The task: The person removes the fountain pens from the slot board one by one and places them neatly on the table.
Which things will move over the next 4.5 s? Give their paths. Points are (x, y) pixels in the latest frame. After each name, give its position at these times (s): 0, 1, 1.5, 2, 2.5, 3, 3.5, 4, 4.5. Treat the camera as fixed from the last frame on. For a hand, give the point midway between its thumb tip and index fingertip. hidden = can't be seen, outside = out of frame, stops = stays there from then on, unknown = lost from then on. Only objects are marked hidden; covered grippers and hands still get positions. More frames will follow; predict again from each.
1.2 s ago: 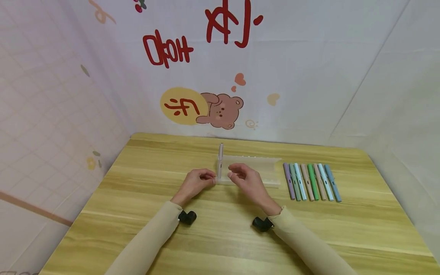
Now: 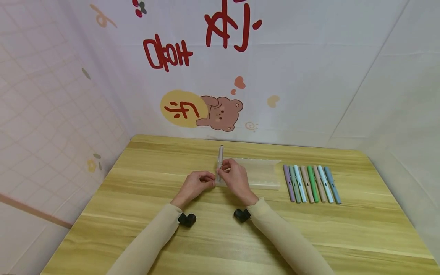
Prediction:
pale pink fountain pen: (220, 163) (232, 157) (242, 156) (255, 158) (267, 160) (281, 161) (296, 162) (307, 165) (326, 167)
right hand: (218, 168) (229, 159) (240, 160) (252, 162) (265, 163) (279, 165) (294, 164) (307, 166) (327, 169)

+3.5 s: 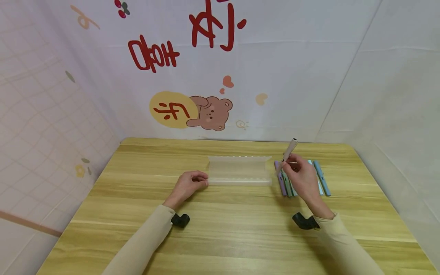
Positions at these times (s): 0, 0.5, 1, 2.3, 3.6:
pale pink fountain pen: (285, 158) (296, 160) (314, 161) (334, 174) (328, 180)
right hand: (284, 161) (296, 162) (315, 164) (337, 175) (334, 181)

